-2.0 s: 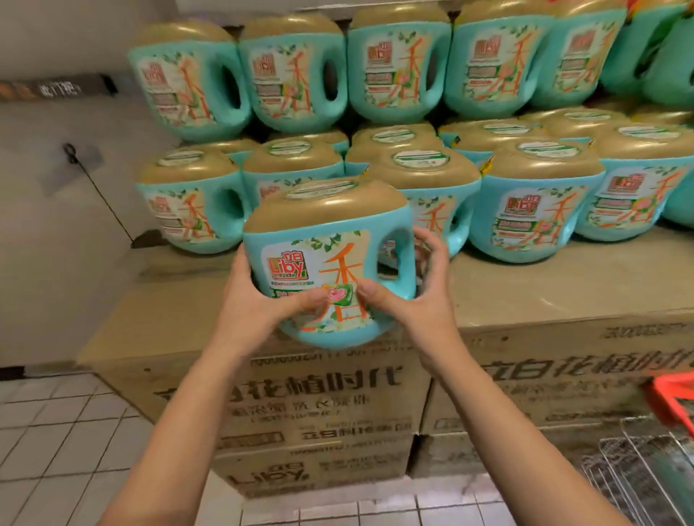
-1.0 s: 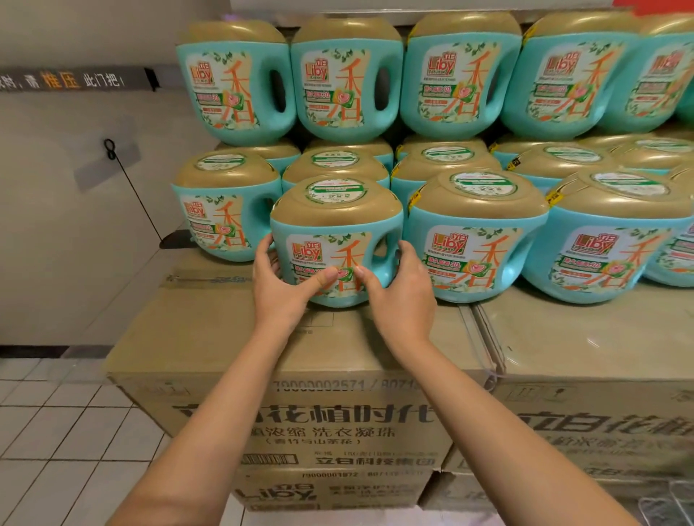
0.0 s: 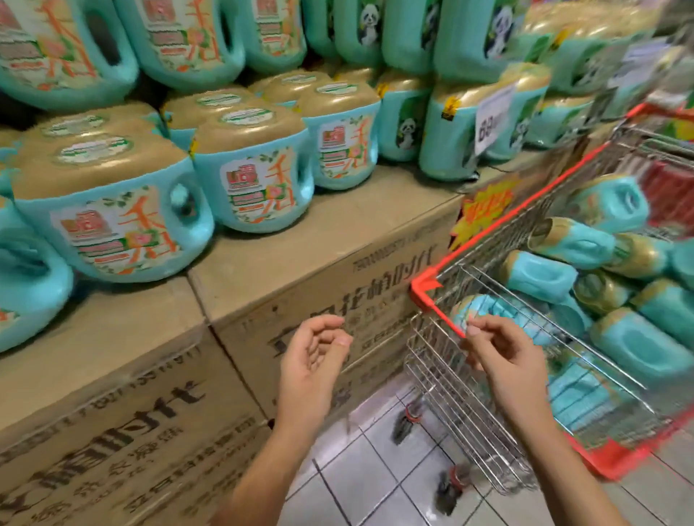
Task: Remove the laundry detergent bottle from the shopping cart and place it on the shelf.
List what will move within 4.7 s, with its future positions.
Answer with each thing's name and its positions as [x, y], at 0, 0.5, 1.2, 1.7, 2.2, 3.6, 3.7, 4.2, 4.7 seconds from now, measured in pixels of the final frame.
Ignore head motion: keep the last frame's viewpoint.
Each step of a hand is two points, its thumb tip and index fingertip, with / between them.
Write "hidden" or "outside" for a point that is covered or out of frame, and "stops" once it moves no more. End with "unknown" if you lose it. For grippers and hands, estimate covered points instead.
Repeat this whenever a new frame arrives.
teal detergent bottle with gold cap: [575, 242] [575, 242] [581, 230] [579, 234] [612, 238] [411, 424] [315, 506] outside outside
left hand: [360, 338]/[360, 323] [547, 284]/[555, 273] [541, 236]/[524, 238] [548, 230]/[519, 235] [586, 226]/[575, 230] [339, 470]/[304, 412] outside/[208, 484] outside outside
right hand: [475, 332]/[474, 331] [639, 317]/[638, 315] [595, 257]/[608, 245] [597, 241]/[606, 240] [651, 257]/[647, 270] [445, 363]/[429, 367] [379, 413]/[362, 408] outside outside

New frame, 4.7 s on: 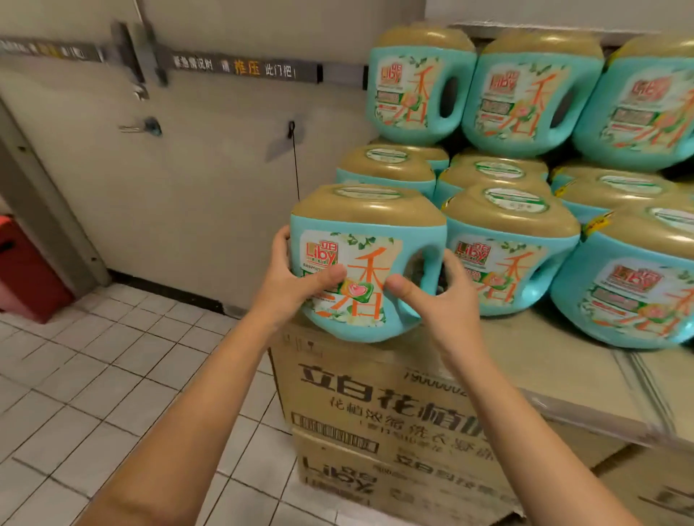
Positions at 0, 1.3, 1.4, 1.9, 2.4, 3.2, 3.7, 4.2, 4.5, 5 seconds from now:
teal detergent bottle with gold cap: [369, 262] [368, 228] [367, 226] [354, 223] stops
left hand: [347, 275]/[311, 227] [346, 239]/[321, 206] [347, 237]/[311, 205] [401, 363]/[409, 355] outside unknown
right hand: [382, 283]/[411, 248] [373, 240]/[428, 223] [378, 242]/[423, 228] [526, 433]/[521, 421] unknown

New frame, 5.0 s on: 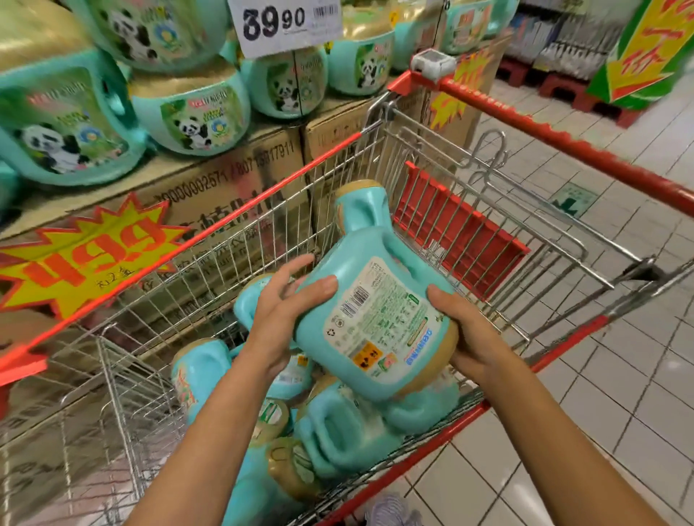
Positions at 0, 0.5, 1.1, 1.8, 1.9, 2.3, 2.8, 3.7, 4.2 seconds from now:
teal detergent bottle with gold cap: [376, 314] [346, 298] [343, 328] [361, 342] [359, 338] [329, 331] [201, 368] outside outside
left hand: [333, 289]/[320, 257] [318, 314]/[291, 277] [335, 359]/[280, 276] [305, 315]/[302, 303] [316, 330]/[292, 293] [284, 358]/[263, 279] [46, 412]/[94, 366] unknown
right hand: [421, 297]/[399, 287] [395, 297]/[389, 280] [425, 268]/[385, 295] [419, 330]/[403, 278] [412, 323]/[402, 272] [363, 301]/[369, 279] [216, 343]/[219, 271] unknown

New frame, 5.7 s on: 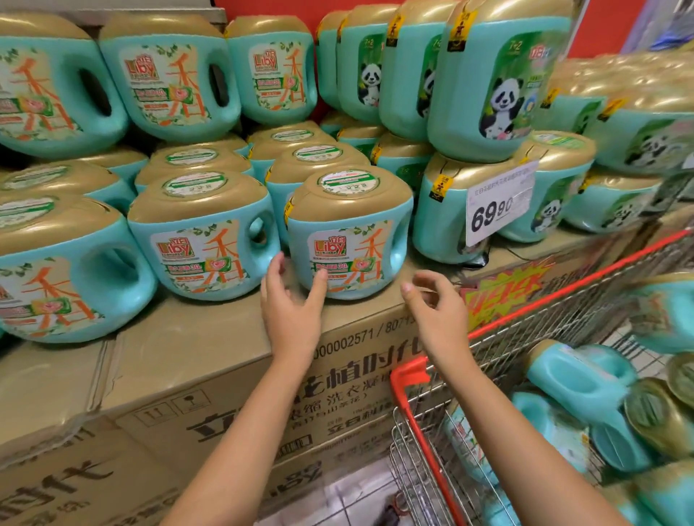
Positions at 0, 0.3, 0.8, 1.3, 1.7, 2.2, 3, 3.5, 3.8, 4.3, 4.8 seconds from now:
teal detergent bottle with gold cap: [661, 312] [661, 312] [661, 312] [661, 312] [672, 318] [684, 317] outside outside outside outside [207, 487]
left hand: [322, 275]/[294, 256] [467, 394]/[479, 389] outside [655, 353]/[644, 348] [633, 333]/[649, 338] [645, 319]/[655, 322] outside outside unknown
right hand: [408, 291]/[414, 278] [550, 404]/[553, 398] outside outside outside outside outside outside outside outside [292, 396]/[277, 392]

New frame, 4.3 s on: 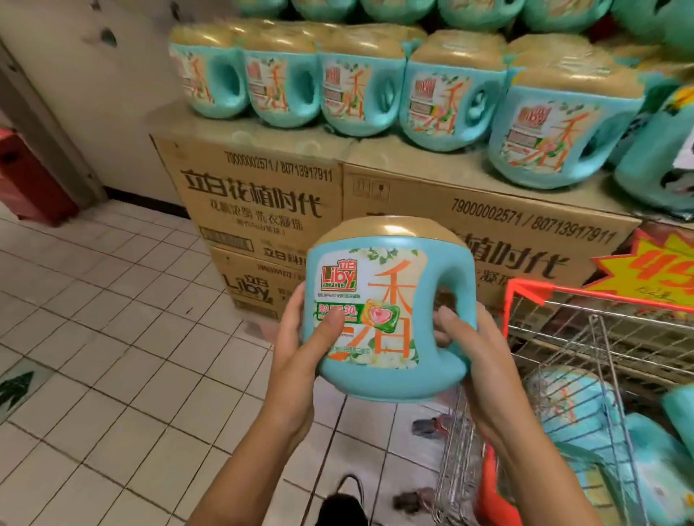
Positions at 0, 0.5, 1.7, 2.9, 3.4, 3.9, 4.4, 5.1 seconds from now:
teal detergent bottle with gold cap: [390, 309] [400, 173] [434, 121] [444, 119] [451, 119] stops
left hand: [344, 319]/[331, 283] [378, 189]/[357, 144] [420, 155]/[395, 101] [425, 153]/[387, 104] [434, 316]/[445, 309] outside outside outside
right hand: [434, 313]/[435, 302] [453, 165]/[445, 160] [522, 112]/[569, 117] [531, 164]/[592, 153] [565, 412]/[565, 397] outside outside outside

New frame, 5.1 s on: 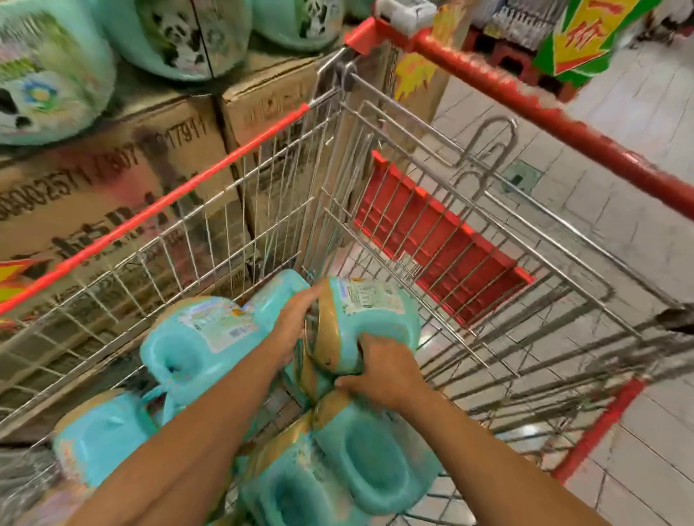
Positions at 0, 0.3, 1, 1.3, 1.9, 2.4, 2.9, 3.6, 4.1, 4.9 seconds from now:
teal detergent bottle with gold cap: [363, 323] [347, 303] [260, 439] outside hidden hidden hidden hidden hidden hidden
left hand: [328, 285]/[331, 295] [304, 271]/[310, 269] [157, 482]/[173, 391] outside unknown
right hand: [336, 373]/[361, 352] [357, 309]/[363, 316] [328, 363]/[304, 339] outside/[157, 452] unknown

